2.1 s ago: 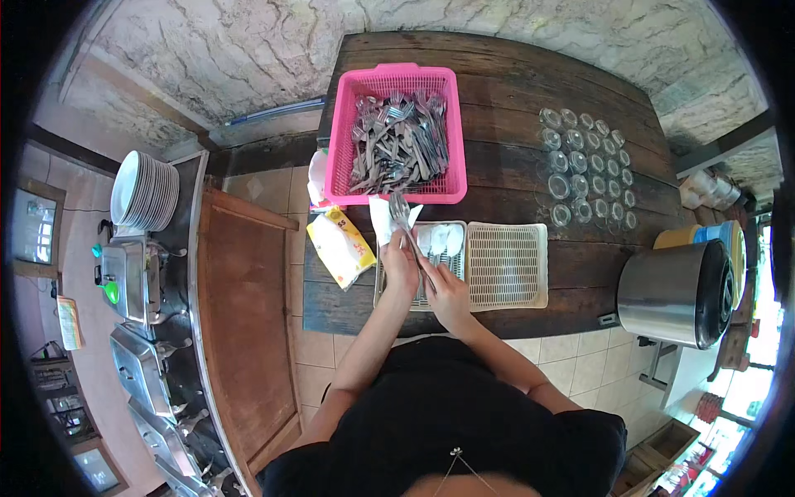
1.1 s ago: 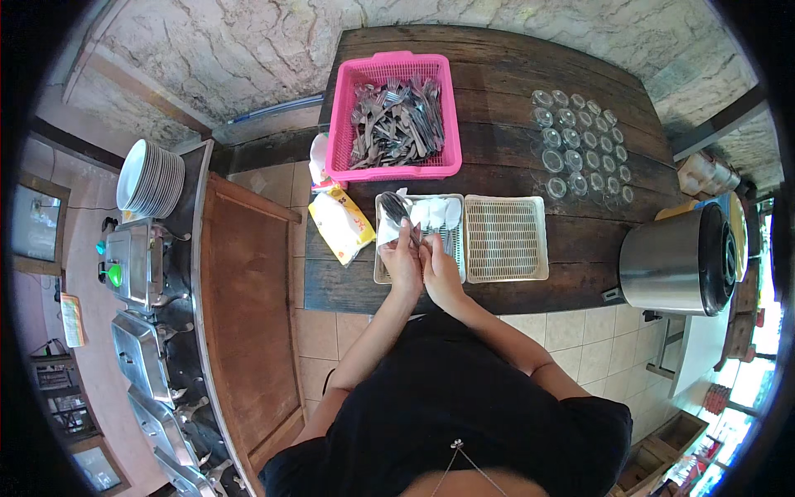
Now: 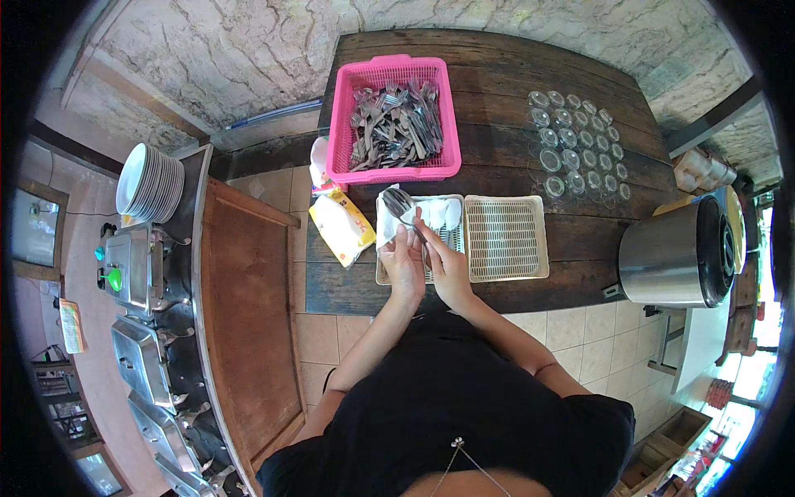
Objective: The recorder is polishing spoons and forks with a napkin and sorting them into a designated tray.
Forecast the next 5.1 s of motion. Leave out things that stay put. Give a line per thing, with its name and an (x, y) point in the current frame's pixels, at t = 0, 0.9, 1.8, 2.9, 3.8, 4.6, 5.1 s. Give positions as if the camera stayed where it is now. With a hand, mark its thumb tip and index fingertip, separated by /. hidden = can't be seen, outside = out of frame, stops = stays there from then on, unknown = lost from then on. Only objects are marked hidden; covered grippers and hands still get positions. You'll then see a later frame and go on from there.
metal spoon and fork pair: (415, 229) (448, 216) (470, 228) (471, 219) (448, 237) (456, 238) (460, 242)
white paper napkin: (391, 220) (401, 223) (433, 236) (413, 231) (403, 224) (416, 236) (413, 241)
left hand: (396, 225)/(402, 212) (404, 229)/(403, 220) (446, 257)/(432, 195) (448, 250)/(428, 212) (412, 209)/(420, 196) (378, 229)/(384, 233) (372, 268)/(335, 195)
right hand: (426, 248)/(421, 222) (439, 220)/(441, 215) (472, 231)/(455, 226) (470, 217)/(456, 221) (448, 251)/(439, 245) (446, 239)/(458, 234) (450, 250)/(459, 247)

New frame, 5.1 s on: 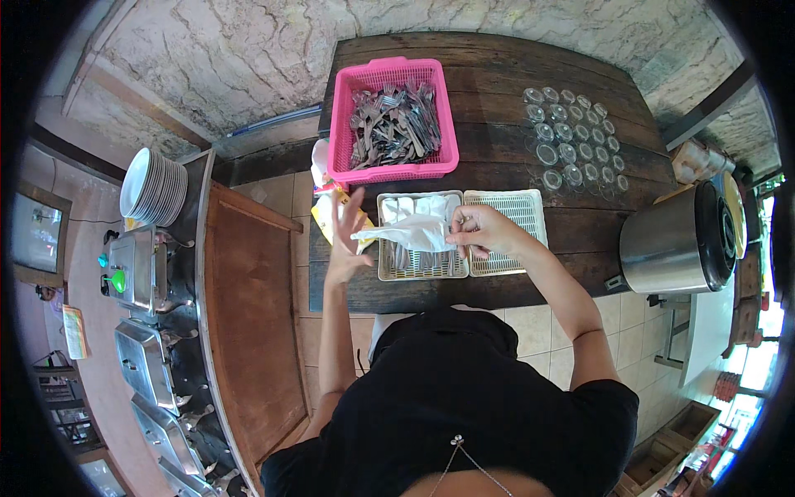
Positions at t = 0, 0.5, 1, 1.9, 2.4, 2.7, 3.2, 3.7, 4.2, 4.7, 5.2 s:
metal spoon and fork pair: (460, 232) (464, 220) (464, 213) (462, 244) (461, 232) (462, 233) (457, 254) (461, 235) (454, 230) (451, 237) (447, 245)
white paper napkin: (414, 232) (416, 219) (425, 220) (423, 234) (427, 217) (423, 221) (414, 248) (428, 223) (421, 212) (415, 220) (432, 229)
left hand: (374, 259)/(337, 190) (422, 249)/(418, 237) (445, 254)/(442, 250) (417, 218)/(427, 219) (403, 248)/(388, 234) (395, 253)/(386, 236) (406, 244)/(426, 219) (431, 248)/(427, 241) (432, 235)/(424, 229) (430, 237)/(428, 227) (434, 242)/(424, 218)
right hand: (450, 240)/(459, 237) (461, 221)/(471, 220) (461, 209)/(472, 207) (445, 248)/(453, 238) (455, 239)/(464, 235) (455, 244)/(466, 242) (452, 262)/(461, 258) (457, 239)/(465, 238) (448, 230)/(461, 230) (441, 238)/(452, 238) (443, 238)/(441, 234)

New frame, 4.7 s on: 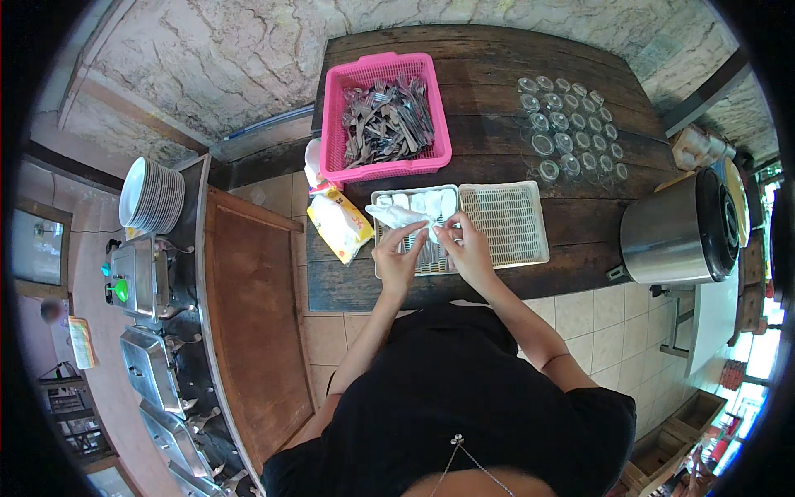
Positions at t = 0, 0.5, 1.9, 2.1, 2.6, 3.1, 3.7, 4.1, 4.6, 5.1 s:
metal spoon and fork pair: (445, 234) (442, 242) (422, 238) (423, 240) (420, 240) hidden hidden hidden hidden hidden
white paper napkin: (407, 217) (426, 226) (421, 211) (420, 212) (418, 207) hidden hidden hidden hidden hidden
white paper napkin: (338, 224) (338, 224) (338, 224) (338, 224) (338, 224) (338, 224) (342, 223) (345, 214) (346, 186) (361, 190)
left hand: (424, 234)/(421, 224) (429, 239)/(417, 215) (416, 213)/(410, 213) (414, 218)/(409, 218) (390, 225)/(382, 219) (349, 239)/(345, 235) (353, 228)/(348, 221) (356, 226)/(344, 212) (352, 227)/(340, 217) (326, 207)/(347, 192)
right hand: (435, 234)/(447, 234) (437, 235)/(436, 230) (423, 210)/(429, 207) (424, 211)/(432, 209) (414, 210)/(421, 208) (362, 240)/(358, 225) (359, 217)/(360, 212) (355, 208)/(356, 203) (367, 178)/(368, 175) (389, 190)/(391, 188)

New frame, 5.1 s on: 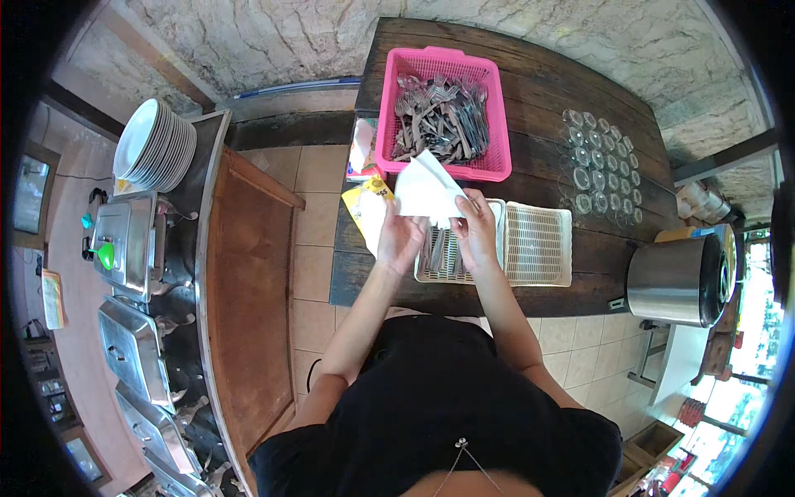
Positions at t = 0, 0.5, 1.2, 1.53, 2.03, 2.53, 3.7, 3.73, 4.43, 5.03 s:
white paper napkin: (429, 190) (427, 192) (431, 194) (432, 199) (451, 202) (439, 198) (411, 206) (411, 204) (381, 171) (380, 155)
left hand: (384, 199)/(408, 188) (393, 205)/(409, 194) (345, 205)/(358, 187) (347, 206)/(359, 191) (369, 229)/(402, 227) (390, 207)/(404, 201) (385, 210)/(393, 203) (386, 210)/(393, 202) (375, 172)/(379, 171) (371, 158)/(376, 157)
right hand: (463, 198)/(462, 195) (447, 220)/(425, 211) (478, 202)/(464, 193) (491, 199)/(477, 190) (489, 202)/(475, 192) (483, 207)/(469, 198) (447, 213)/(436, 204) (447, 211)/(437, 202) (464, 127)/(460, 123) (423, 97)/(424, 91)

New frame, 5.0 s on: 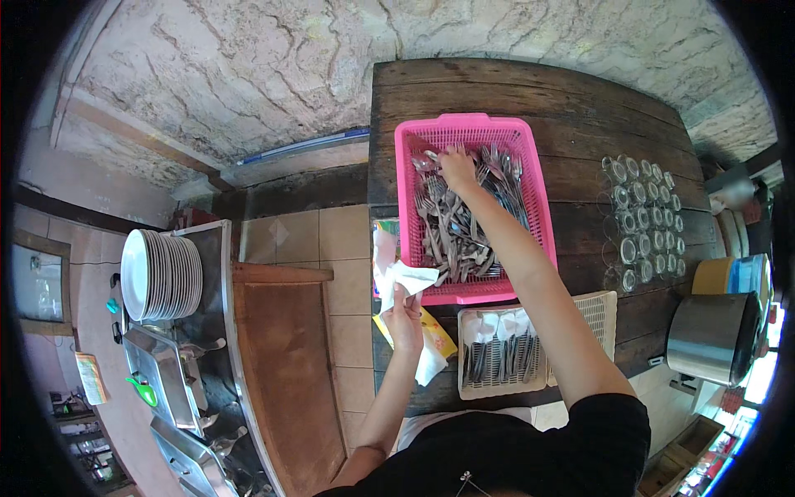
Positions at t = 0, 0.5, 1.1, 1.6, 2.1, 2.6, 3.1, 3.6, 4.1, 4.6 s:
white paper napkin: (406, 280) (406, 278) (406, 282) (395, 291) (394, 300) (393, 296) (420, 327) (422, 340) (439, 350) (436, 358)
metal spoon: hidden hidden (478, 192) (419, 309) (413, 321) (407, 320) (448, 354) (448, 358) (461, 368) (439, 373)
metal fork: hidden hidden hidden hidden hidden (531, 220) (450, 357) (452, 360) (465, 369) (442, 372)
left hand: (397, 286)/(402, 279) (396, 286)/(402, 280) (396, 292)/(405, 281) (396, 295)/(413, 308) (393, 303)/(401, 301) (384, 306)/(398, 303) (436, 336)/(439, 333) (441, 341)/(441, 329) (458, 353)/(457, 341) (431, 361)/(435, 355)
right hand: (443, 169)/(442, 160) (445, 167)/(446, 162) (487, 199)/(493, 196) (421, 311)/(423, 309) (499, 231)/(508, 224) (526, 220)/(534, 216) (448, 336)/(462, 323) (466, 335)/(481, 335) (470, 345)/(485, 344) (460, 385)/(465, 378)

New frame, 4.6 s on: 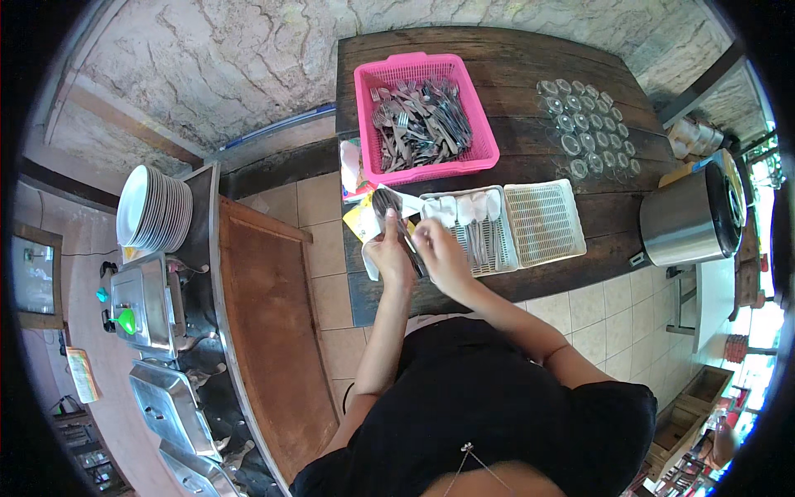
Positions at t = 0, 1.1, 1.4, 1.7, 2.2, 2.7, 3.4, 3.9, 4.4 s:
white paper napkin: (395, 211) (388, 203) (389, 201) (378, 203) (379, 210) (393, 201) (406, 209) (419, 212) (416, 206)
metal spoon: (400, 229) (404, 212) (405, 208) (405, 208) (414, 219) (456, 181) (464, 196) (472, 193) (468, 177)
metal fork: (402, 227) (403, 209) (404, 206) (404, 206) (413, 216) (454, 179) (464, 193) (472, 191) (468, 175)
left hand: (390, 212)/(394, 212) (370, 212)/(386, 205) (368, 212)/(387, 206) (390, 206)/(396, 197) (402, 209)/(404, 206) (364, 226)/(361, 215) (401, 224)/(398, 194) (393, 225)/(387, 214) (446, 244)/(426, 198)
right hand: (420, 234)/(424, 228) (417, 231)/(418, 222) (418, 229)/(418, 203) (416, 229)/(410, 202) (419, 219)/(422, 207) (449, 184)/(454, 176) (458, 207)/(440, 200) (464, 205)/(450, 199) (460, 178)/(442, 172)

